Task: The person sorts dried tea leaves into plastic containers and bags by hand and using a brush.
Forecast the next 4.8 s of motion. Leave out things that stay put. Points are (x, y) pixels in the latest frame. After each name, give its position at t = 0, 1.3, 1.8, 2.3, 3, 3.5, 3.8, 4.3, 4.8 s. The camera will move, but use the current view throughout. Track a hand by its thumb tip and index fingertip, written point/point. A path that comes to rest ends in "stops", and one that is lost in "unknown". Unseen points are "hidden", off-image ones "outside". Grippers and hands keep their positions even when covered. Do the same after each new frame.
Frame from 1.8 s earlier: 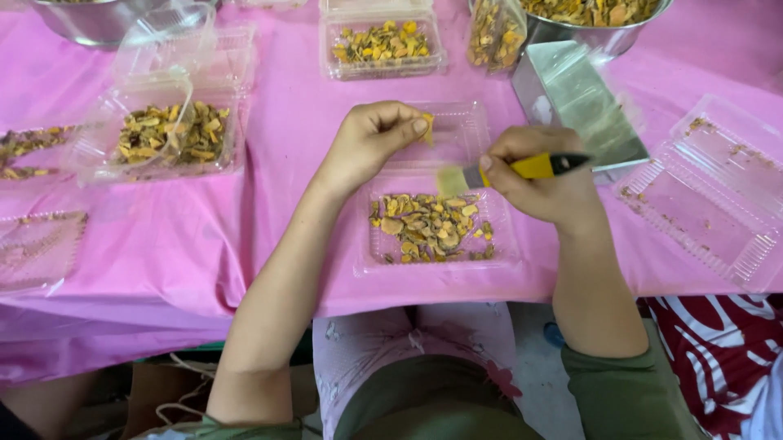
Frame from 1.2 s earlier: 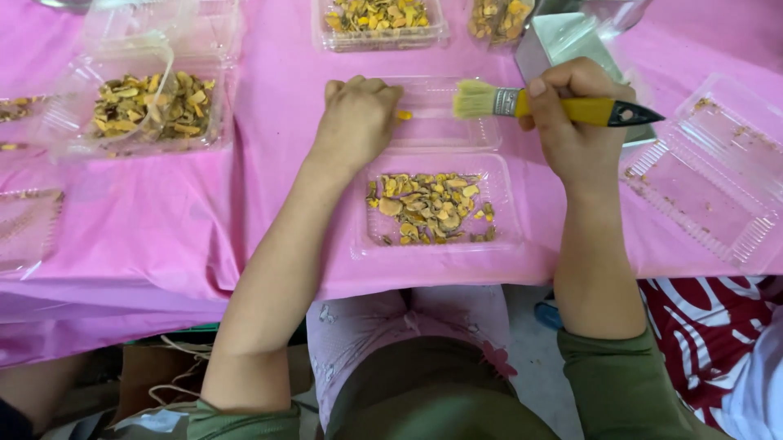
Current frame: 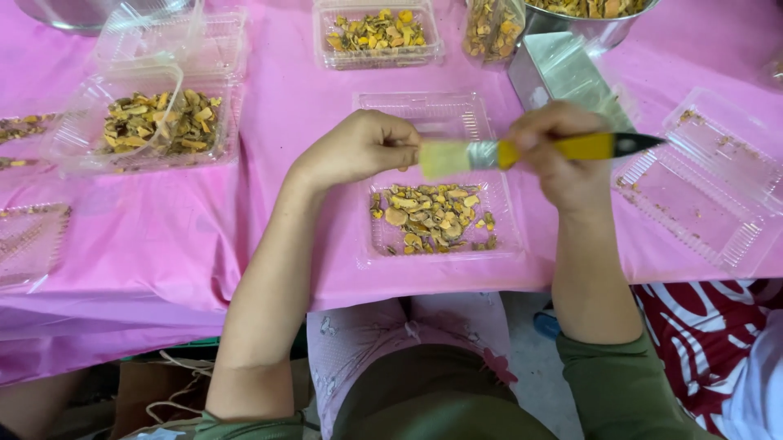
yellow-handled paintbrush: (536, 150) (583, 116) (553, 196) (534, 186) (605, 216) (594, 222) (595, 222) (593, 221) (530, 243)
small dried yellow slice: hidden (435, 123) (433, 133) (421, 135) (407, 138) stops
left hand: (414, 156)/(424, 160) (434, 131)/(440, 117) (432, 141)/(443, 130) (438, 156)/(438, 146) (391, 111)/(400, 89) (404, 202)/(400, 196) (400, 193)/(401, 192) (397, 183)/(395, 181) (445, 164)/(459, 165)
right hand: (504, 139)/(503, 146) (579, 111)/(568, 118) (532, 183)/(534, 192) (528, 163)/(535, 179) (628, 199)/(618, 209) (605, 199)/(600, 214) (606, 201)/(601, 213) (603, 199)/(600, 210) (514, 232)/(516, 244)

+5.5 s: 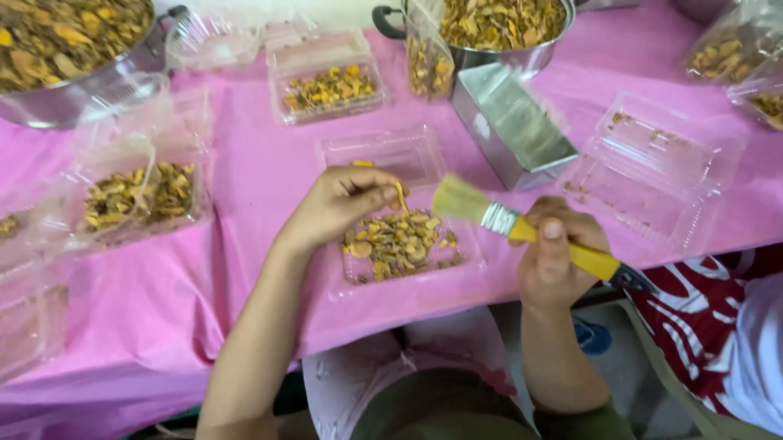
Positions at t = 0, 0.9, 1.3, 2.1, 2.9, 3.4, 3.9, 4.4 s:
yellow-handled paintbrush: (538, 238) (515, 244) (527, 230) (549, 242) (521, 227) (469, 235) (504, 233) (511, 229)
narrow dried yellow slice: (400, 196) (398, 186) (360, 148) (345, 185) stops
left hand: (397, 191)/(410, 186) (401, 195)/(413, 182) (368, 158)/(370, 147) (361, 240)/(342, 246) (376, 180)/(397, 177) (378, 192)/(396, 185) (383, 192)/(396, 179) (386, 189)/(391, 181)
right hand: (535, 215)/(524, 230) (495, 237)/(496, 232) (523, 213)/(521, 219) (555, 221)/(547, 229) (497, 222)/(498, 219) (456, 234)/(464, 231) (474, 227)/(479, 235) (492, 229)/(484, 228)

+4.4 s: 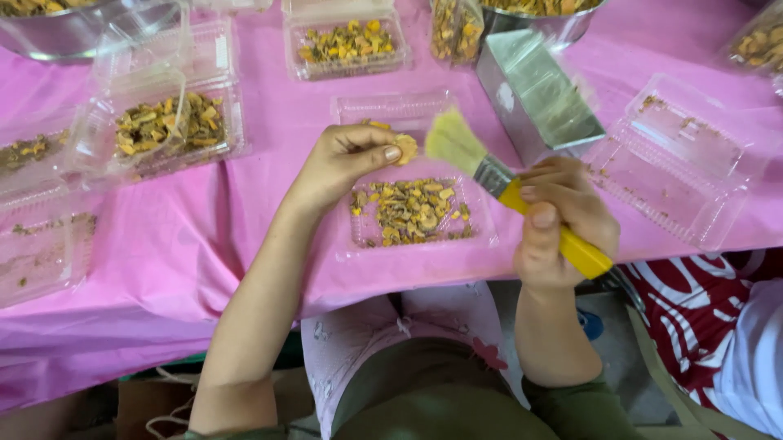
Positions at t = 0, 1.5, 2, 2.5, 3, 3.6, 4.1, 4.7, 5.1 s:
yellow-handled paintbrush: (532, 205) (561, 222) (558, 221) (473, 219) (502, 194) (486, 201) (472, 193) (469, 197) (510, 207)
round dried yellow slice: (405, 149) (356, 131) (356, 131) (356, 131) hidden hidden hidden hidden hidden
broad dried orange slice: hidden hidden hidden (410, 162) (403, 150) (408, 151) (402, 133) (406, 129) hidden
left hand: (403, 154)/(409, 146) (410, 200)/(396, 209) (415, 210)/(403, 211) (413, 152)/(416, 164) (399, 133)/(397, 144) (406, 144)/(414, 138) (398, 129)/(423, 135) (397, 133)/(417, 137) (378, 146)/(372, 122)
right hand: (513, 203)/(503, 202) (566, 200)/(557, 209) (564, 199)/(555, 209) (475, 219)/(478, 219) (488, 196)/(487, 196) (493, 192)/(484, 196) (481, 195)/(485, 195) (463, 196)/(469, 196) (503, 189)/(501, 201)

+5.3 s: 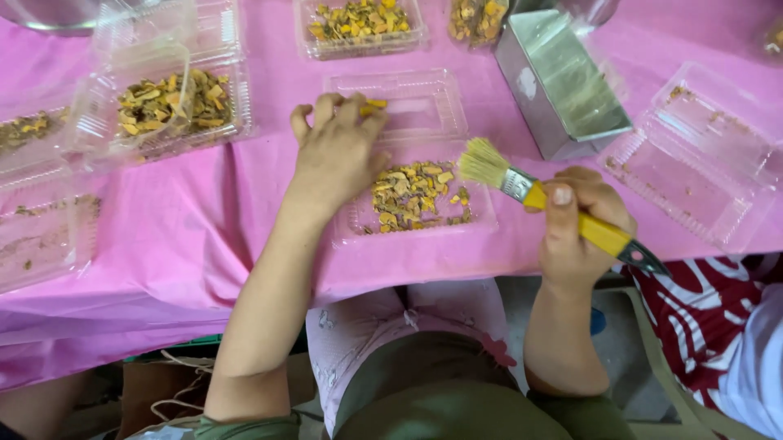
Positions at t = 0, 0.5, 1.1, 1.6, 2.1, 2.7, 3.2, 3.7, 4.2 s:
yellow-handled paintbrush: (555, 207) (550, 209) (513, 217) (514, 219) (481, 207) (487, 198) (547, 209) (542, 208) (532, 229)
pale dried slice: hidden (425, 166) (417, 150) (414, 140) (422, 129) (422, 130) hidden hidden hidden
left hand: (386, 162)/(386, 129) (423, 165)/(418, 168) (407, 145)/(432, 136) (403, 137)/(429, 127) (417, 138)/(421, 126) (422, 136)/(424, 128) (384, 167)/(387, 158) (420, 167)/(425, 160) (417, 166)/(428, 141)
right hand: (558, 188)/(553, 199) (555, 191)/(548, 199) (501, 198)/(503, 212) (505, 200)/(498, 211) (468, 196)/(473, 198) (484, 191)/(490, 197) (538, 180)/(535, 202) (539, 204)/(535, 206) (503, 206)/(509, 216)

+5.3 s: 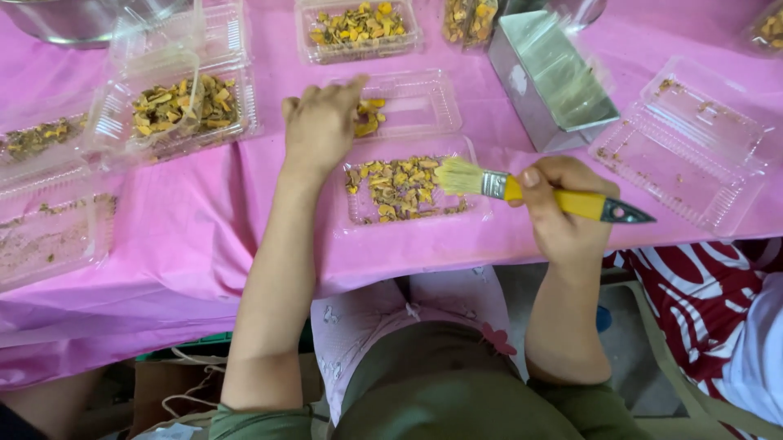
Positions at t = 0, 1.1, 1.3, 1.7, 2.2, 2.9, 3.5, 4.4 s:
yellow-handled paintbrush: (542, 196) (492, 184) (516, 195) (520, 194) (526, 192) (528, 201) (502, 203) (515, 207)
small dried yellow slice: hidden hidden (409, 152) (402, 131) (369, 86) hidden hidden hidden
left hand: (349, 112)/(365, 83) (407, 158)/(415, 153) (403, 148)/(410, 138) (398, 132)/(407, 127) (361, 91)/(364, 85) (388, 171)/(375, 167) (413, 153)/(417, 144) (410, 140)/(420, 148)
right hand: (523, 170)/(515, 187) (475, 184)/(482, 188) (501, 190)/(499, 191) (511, 205)/(501, 189) (539, 180)/(523, 183) (541, 183)/(522, 192) (490, 196)/(487, 194) (508, 201)/(500, 197)

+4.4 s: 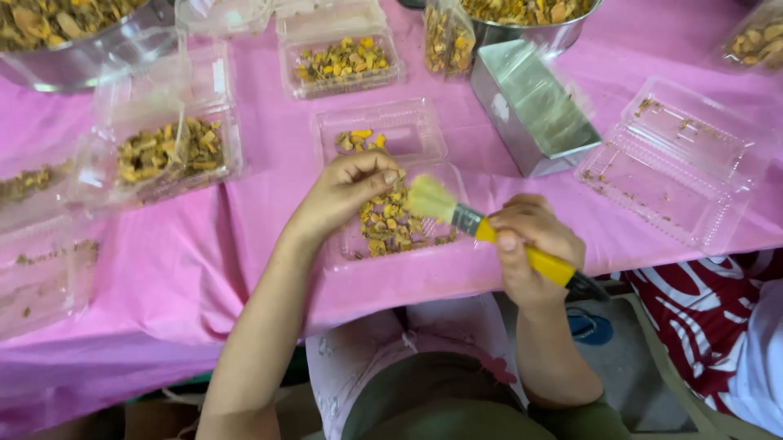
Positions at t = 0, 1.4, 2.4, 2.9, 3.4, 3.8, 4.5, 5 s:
yellow-handled paintbrush: (504, 238) (517, 222) (466, 233) (509, 222) (518, 224) (505, 225) (481, 228) (532, 223)
left hand: (396, 173)/(407, 180) (404, 189)/(416, 178) (406, 160)/(404, 180) (363, 137)/(364, 137) (391, 210)/(378, 211) (391, 192)/(386, 189) (397, 177)/(407, 179) (347, 147)/(348, 141)
right hand: (496, 233)/(489, 227) (520, 212)/(509, 214) (450, 226)/(453, 221) (503, 214)/(501, 213) (520, 208)/(510, 210) (503, 223)/(498, 213) (491, 224)/(480, 217) (551, 201)/(535, 213)

